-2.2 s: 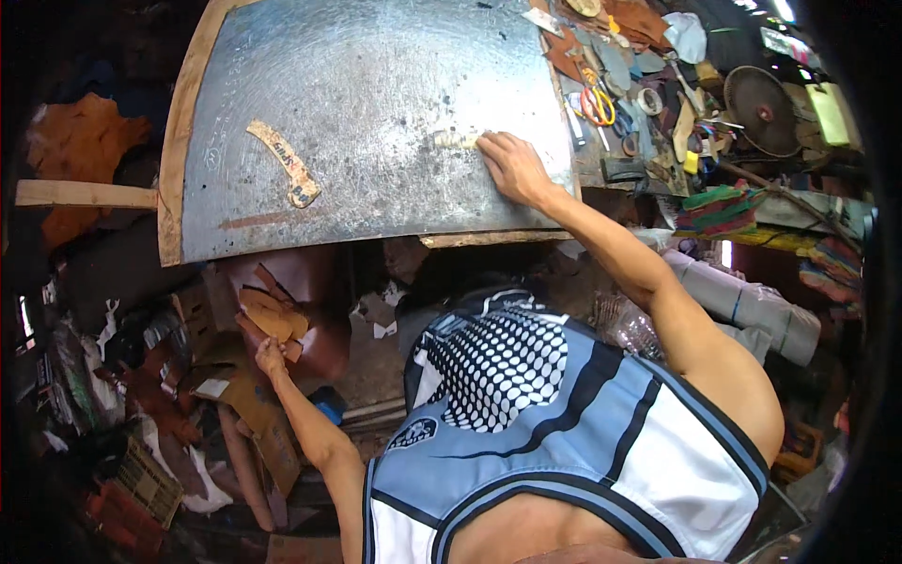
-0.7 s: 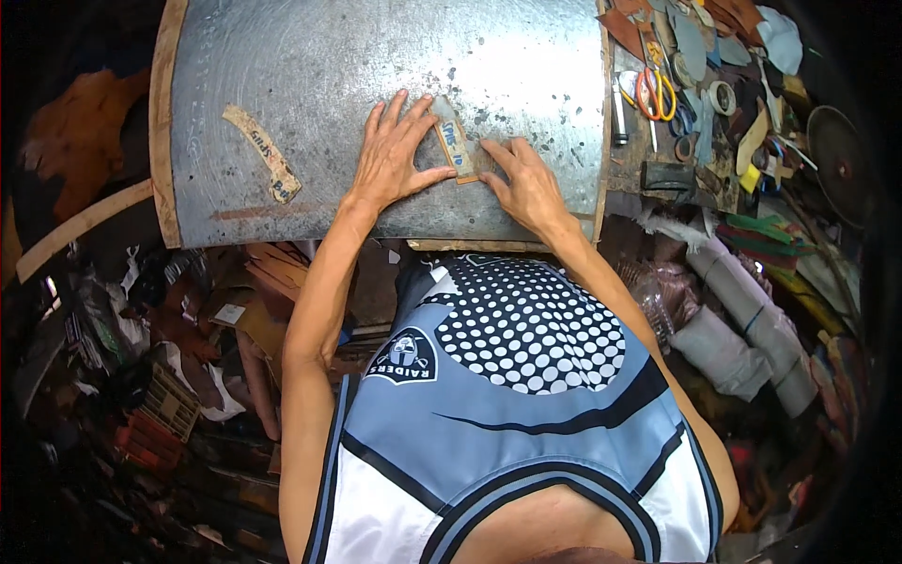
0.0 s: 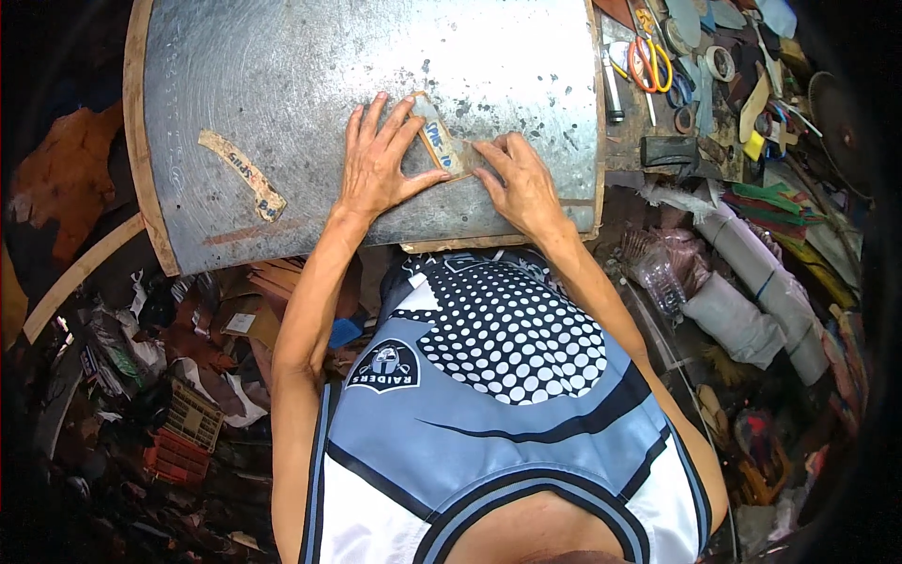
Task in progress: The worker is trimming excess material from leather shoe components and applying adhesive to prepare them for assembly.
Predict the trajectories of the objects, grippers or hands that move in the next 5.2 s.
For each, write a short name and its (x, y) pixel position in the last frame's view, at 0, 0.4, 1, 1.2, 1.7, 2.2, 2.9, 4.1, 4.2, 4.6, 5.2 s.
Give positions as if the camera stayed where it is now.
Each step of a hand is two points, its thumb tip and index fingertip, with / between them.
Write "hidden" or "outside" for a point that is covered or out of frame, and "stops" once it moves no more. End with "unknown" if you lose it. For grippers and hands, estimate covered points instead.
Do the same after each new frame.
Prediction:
L-shaped cardboard pattern with blue writing: (438, 138) (448, 157) (494, 136) (482, 132) (471, 135) (473, 133) (477, 132) (480, 133) (478, 134) (469, 122) (469, 122)
tan L-shaped leather piece: (430, 138) (435, 152) (461, 134) (462, 138) (467, 128) (484, 128) (477, 133) stops
small cutting knife: (612, 89) (612, 89) (612, 89) (612, 89) (612, 89) (612, 89) (612, 89) (612, 89) (612, 89) (626, 67) (461, 88)
left hand: (441, 174)/(423, 120) (430, 156)/(453, 135) (434, 136)/(413, 122) (447, 158)/(432, 110) (470, 177)/(445, 113) (477, 174)/(448, 112) (476, 175)/(447, 119) (477, 177)/(465, 136) (472, 174)/(457, 134) (468, 165)/(459, 125) (466, 155)/(462, 134)
right hand: (482, 174)/(481, 147) (479, 173)/(477, 144) (508, 139)/(509, 112) (498, 160)/(498, 130) (490, 161)/(490, 134) (496, 181)/(493, 144) (501, 178)/(495, 142) (529, 152)/(524, 131) (584, 101)/(584, 90) (620, 81)/(623, 50) (478, 82)/(449, 76)

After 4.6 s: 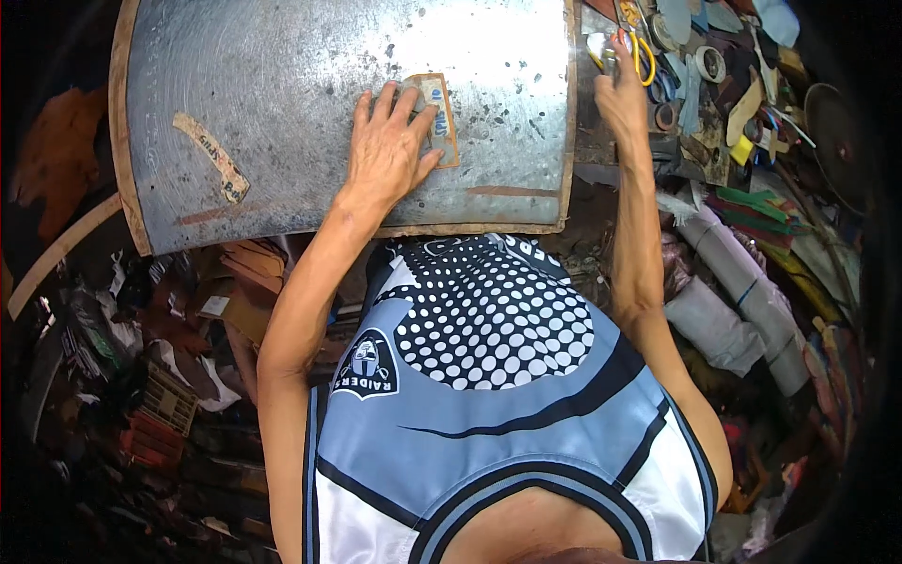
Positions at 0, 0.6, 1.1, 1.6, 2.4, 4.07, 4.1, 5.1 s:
small cutting knife: (610, 62) (426, 71) (416, 75) (420, 71) (455, 74) (455, 105) (455, 108) (489, 186)
left hand: (436, 149)/(430, 108) (435, 138)/(432, 117) (433, 139)/(433, 119) (435, 146)/(434, 113) (436, 147)/(437, 102) (445, 137)/(448, 91) (445, 137)/(447, 90) (453, 128)/(455, 92)
right hand: (602, 75)/(608, 44) (451, 67)/(423, 60) (441, 68)/(420, 64) (447, 70)/(427, 66) (480, 86)/(465, 75) (465, 109)/(465, 89) (467, 113)/(467, 93) (481, 178)/(483, 160)

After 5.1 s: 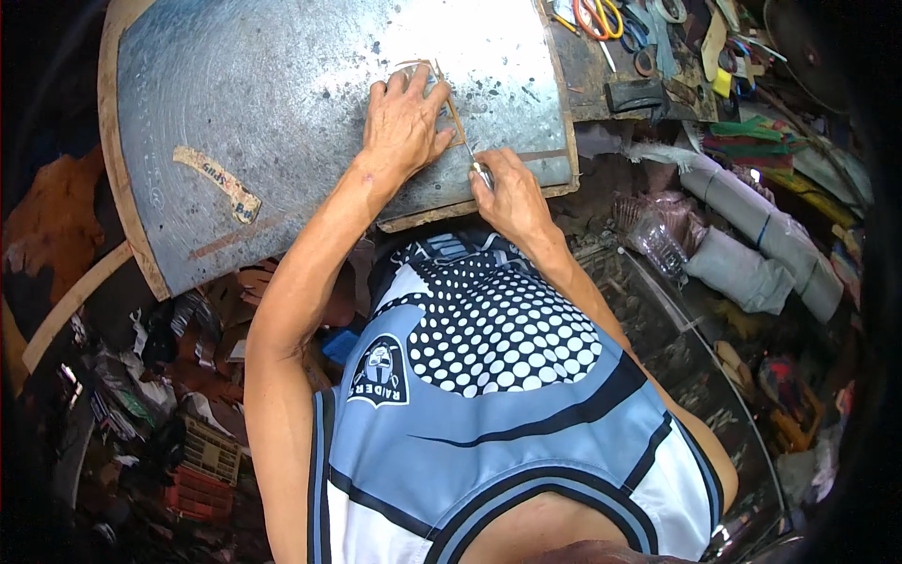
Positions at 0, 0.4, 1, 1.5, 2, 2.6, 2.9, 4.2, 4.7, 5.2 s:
L-shaped cardboard pattern with blue writing: (435, 93) (435, 93) (435, 93) (435, 93) (435, 93) (435, 93) (493, 64) outside (505, 15) (556, 65)
tan L-shaped leather piece: (450, 107) (450, 107) (450, 107) (450, 107) (450, 107) (450, 107) (491, 67) outside outside outside
small cutting knife: (481, 171) (476, 136) (459, 139) (466, 137) (479, 130) (540, 84) (504, 77) outside (531, 2) (579, 53)
left hand: (445, 128)/(442, 93) (430, 126)/(420, 100) (431, 125)/(421, 96) (434, 137)/(439, 117) (439, 138)/(444, 120) (470, 110)/(468, 87) (487, 119)/(480, 97) (463, 308)/(460, 310) (341, 269)/(336, 280) (317, 308)/(315, 305)
right hand: (478, 174)/(479, 157) (492, 137)/(474, 128) (479, 138)/(459, 133) (489, 131)/(469, 125) (502, 122)/(479, 119) (530, 104)/(537, 78) (498, 84)/(515, 66) outside (529, 21)/(520, 12) (560, 67)/(555, 58)

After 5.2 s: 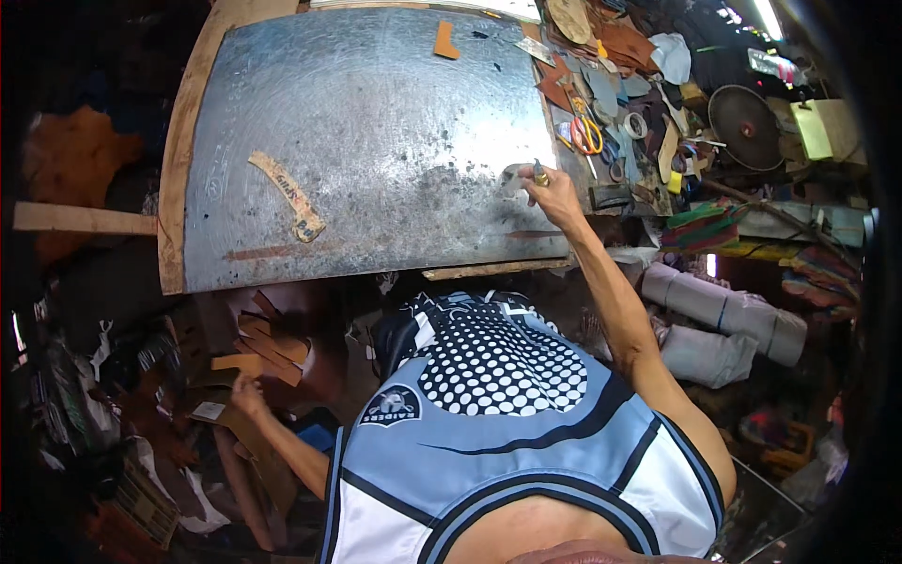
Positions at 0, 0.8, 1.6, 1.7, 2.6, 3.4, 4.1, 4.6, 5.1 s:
L-shaped cardboard pattern with blue writing: (516, 179) (487, 180) (485, 184) (484, 185) (484, 185) (482, 185) (481, 186) stops
tan L-shaped leather piece: (240, 364) (474, 178) (482, 189) (481, 190) (484, 186) (484, 184) (484, 182) (477, 186) (477, 186)
small cutting knife: (540, 173) (502, 159) (515, 213) stops
left hand: (245, 373)/(244, 370) (459, 194)/(447, 190) unknown
right hand: (521, 185)/(518, 177) (489, 173)/(486, 163) (507, 218)/(503, 197) (507, 218)/(502, 197) (507, 213)/(504, 195) (507, 215)/(504, 196) (507, 215)/(500, 196) stops

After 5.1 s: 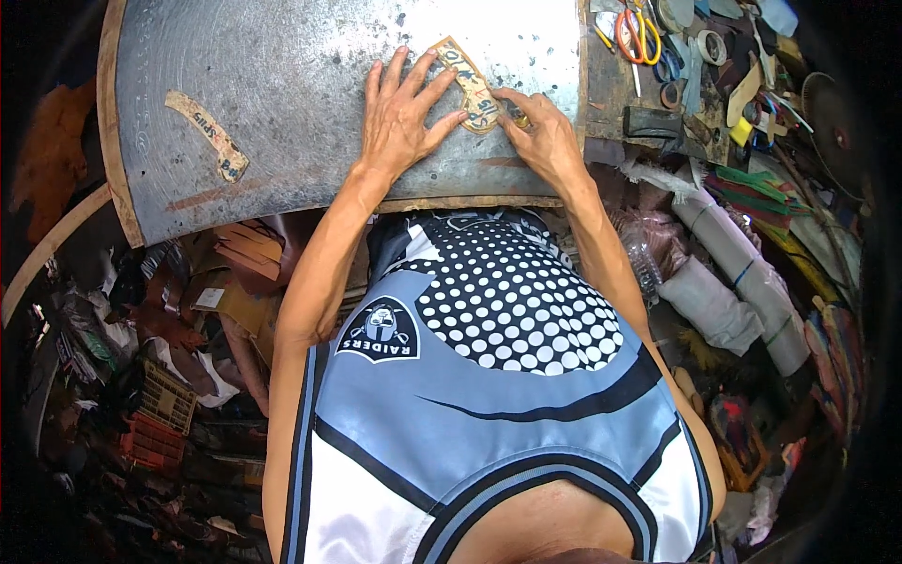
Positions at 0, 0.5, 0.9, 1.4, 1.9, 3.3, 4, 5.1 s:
small cutting knife: (517, 116) (513, 120) (510, 120) (508, 120) (504, 122) (431, 54) (437, 49) (456, 70)
right hand: (504, 120)/(499, 93) (498, 124)/(493, 98) (495, 123)/(490, 95) (495, 125)/(489, 97) (494, 128)/(487, 100) (454, 49)/(434, 43) (463, 44)/(442, 38) (466, 81)/(461, 58)

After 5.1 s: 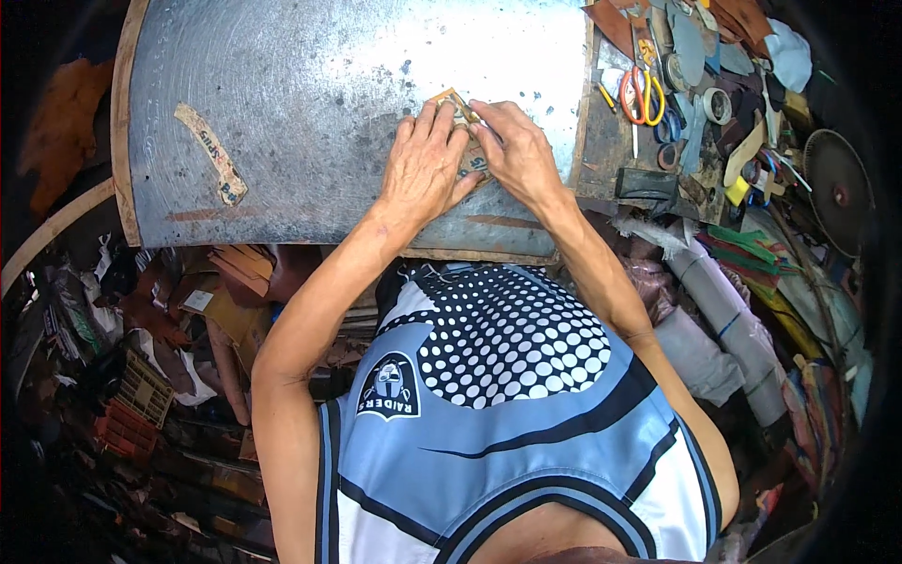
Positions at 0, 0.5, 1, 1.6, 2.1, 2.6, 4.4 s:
L-shaped cardboard pattern with blue writing: (469, 142) (469, 142) (469, 142) (469, 142) (469, 142) (469, 142) (496, 122)
tan L-shaped leather piece: (469, 130) (469, 130) (469, 130) (469, 130) (469, 130) (469, 130) (498, 125)
small cutting knife: (472, 117) (471, 117) (509, 189) (510, 195) (465, 188) (472, 194) (519, 136)
left hand: (472, 173)/(462, 129) (477, 169)/(463, 128) (478, 168)/(459, 130) (451, 134)/(455, 115) (470, 144)/(468, 105) (478, 142)/(479, 102) (273, 235)/(245, 226)
right hand: (481, 129)/(478, 104) (480, 125)/(476, 107) (509, 197)/(510, 177) (515, 208)/(517, 188) (462, 200)/(467, 179) (469, 196)/(476, 177) (497, 154)/(512, 135)

